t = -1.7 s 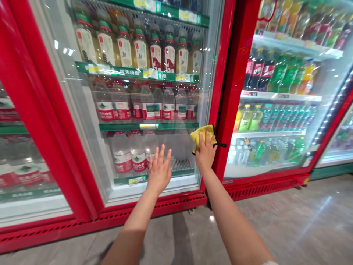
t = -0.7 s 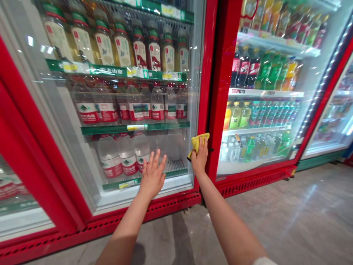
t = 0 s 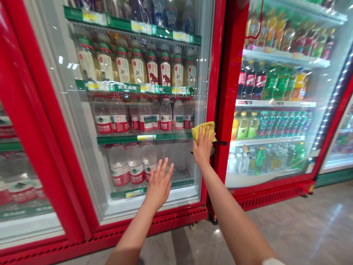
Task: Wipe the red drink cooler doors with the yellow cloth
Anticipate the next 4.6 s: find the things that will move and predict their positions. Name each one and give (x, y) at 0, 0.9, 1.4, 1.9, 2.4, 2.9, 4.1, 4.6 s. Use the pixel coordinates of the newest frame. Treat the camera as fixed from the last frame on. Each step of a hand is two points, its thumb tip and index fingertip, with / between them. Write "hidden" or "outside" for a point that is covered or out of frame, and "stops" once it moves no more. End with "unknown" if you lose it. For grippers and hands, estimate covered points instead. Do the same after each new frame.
yellow cloth with black trim: (204, 132) (199, 131) (171, 132) (145, 136) (121, 143) (103, 150) (84, 146) (47, 120)
left hand: (168, 181)/(173, 164) (134, 164)/(148, 150) (107, 166)/(127, 153) (96, 166)/(116, 156) (56, 170)/(78, 153) (34, 175)/(53, 149) (17, 194)/(41, 163) (17, 182)/(28, 149)
right hand: (196, 145)/(199, 130) (189, 139)/(196, 125) (168, 143)/(169, 125) (146, 149)/(141, 130) (117, 154)/(111, 140) (102, 159)/(85, 150) (77, 158)/(61, 153) (37, 140)/(20, 125)

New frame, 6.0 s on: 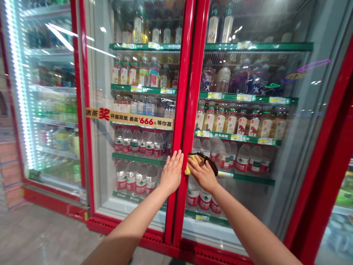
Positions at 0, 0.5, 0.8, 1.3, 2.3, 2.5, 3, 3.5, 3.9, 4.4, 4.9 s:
yellow cloth with black trim: (196, 163) (194, 174) (206, 150) (219, 150) (257, 172) (247, 164) (277, 162) (298, 162) (309, 150) (313, 142) (313, 138)
left hand: (177, 169)/(183, 153) (178, 172)/(186, 155) (184, 168)/(192, 152) (193, 169)/(201, 155) (216, 175)/(227, 162) (222, 176)/(234, 164) (240, 182)/(253, 170) (258, 183)/(272, 171) (259, 179)/(272, 166) (260, 174)/(271, 163) (255, 174)/(265, 161)
right hand: (193, 170)/(187, 163) (192, 180)/(185, 176) (205, 162)/(198, 154) (217, 163)/(210, 152) (250, 181)/(247, 164) (250, 177)/(240, 162) (272, 177)/(270, 158) (291, 178)/(292, 158) (300, 161)/(309, 144) (303, 148)/(314, 136) (296, 141)/(309, 130)

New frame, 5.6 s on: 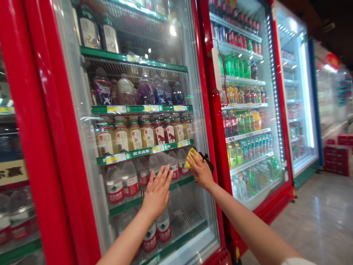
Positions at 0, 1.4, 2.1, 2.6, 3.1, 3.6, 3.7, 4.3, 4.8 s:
yellow cloth with black trim: (194, 158) (153, 166) (143, 172) (109, 175) (100, 191) (85, 210) (86, 219) (98, 182) (100, 160)
left hand: (169, 190)/(173, 172) (118, 208)/(127, 183) (83, 230)/(92, 198) (65, 251)/(77, 212) (54, 264)/(67, 220) outside/(39, 224) outside/(30, 227) (38, 245)/(50, 202) (72, 206)/(70, 177)
right hand: (193, 163)/(188, 154) (154, 175)/(142, 166) (144, 181)/(127, 178) (113, 186)/(88, 184) (98, 204)/(79, 206) (87, 222)/(63, 222) (87, 231)/(64, 233) (96, 192)/(77, 184) (100, 174)/(77, 165)

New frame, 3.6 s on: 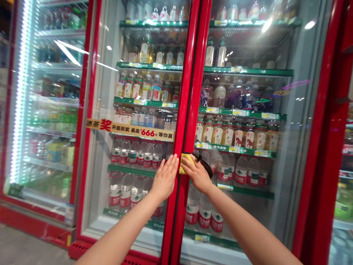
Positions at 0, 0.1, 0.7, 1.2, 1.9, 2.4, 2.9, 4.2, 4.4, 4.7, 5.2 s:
yellow cloth with black trim: (189, 163) (189, 169) (198, 151) (203, 137) (211, 131) (233, 131) (242, 142) (275, 132) (291, 132) (289, 130) (307, 136)
left hand: (172, 176)/(179, 158) (170, 176)/(178, 158) (178, 168)/(187, 151) (187, 158)/(193, 141) (188, 156)/(194, 139) (201, 151)/(207, 133) (210, 153)/(217, 136) (245, 156)/(253, 139) (248, 156)/(255, 139) (256, 157)/(267, 143) unknown
right hand: (189, 170)/(181, 164) (189, 175)/(180, 170) (197, 156)/(189, 147) (201, 146)/(191, 136) (205, 141)/(200, 129) (226, 139)/(219, 131) (233, 149)/(228, 139) (269, 139)/(265, 128) (281, 139)/(282, 127) (283, 139)/(281, 126) (298, 140)/(302, 127)

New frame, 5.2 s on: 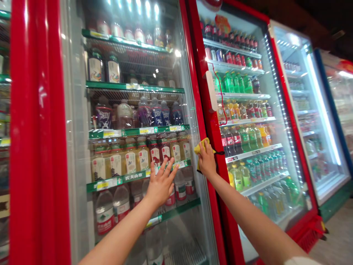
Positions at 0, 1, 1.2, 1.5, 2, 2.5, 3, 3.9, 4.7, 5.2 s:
yellow cloth with black trim: (204, 148) (192, 142) (177, 130) (178, 144) (163, 146) (136, 161) (108, 168) (58, 162) (57, 163) (76, 159)
right hand: (200, 153)/(199, 141) (189, 147)/(186, 138) (173, 139)/(172, 129) (172, 150)/(168, 140) (159, 155)/(152, 145) (135, 170)/(122, 163) (107, 177)/(93, 170) (57, 174)/(32, 171) (57, 181)/(48, 165) (71, 171)/(62, 158)

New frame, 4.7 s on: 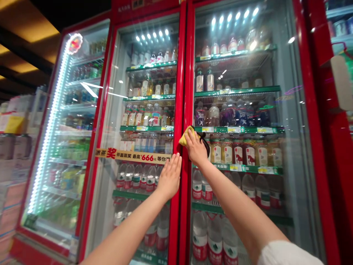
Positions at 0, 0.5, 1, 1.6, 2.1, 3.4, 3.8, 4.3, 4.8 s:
yellow cloth with black trim: (189, 137) (196, 136) (199, 136) (199, 150) (208, 146) (285, 136) (294, 130) (304, 134) (309, 124)
left hand: (176, 176)/(181, 157) (188, 163)/(189, 147) (189, 157)/(189, 141) (182, 144)/(189, 128) (189, 132)/(198, 116) (230, 135)/(238, 121) (244, 133)/(255, 122) (260, 126)/(274, 112) (266, 119)/(281, 106)
right hand: (190, 147)/(185, 137) (194, 143)/(190, 135) (196, 146)/(190, 141) (203, 156)/(192, 150) (213, 152)/(200, 144) (275, 147)/(273, 127) (284, 141)/(281, 124) (302, 146)/(296, 126) (304, 134)/(306, 114)

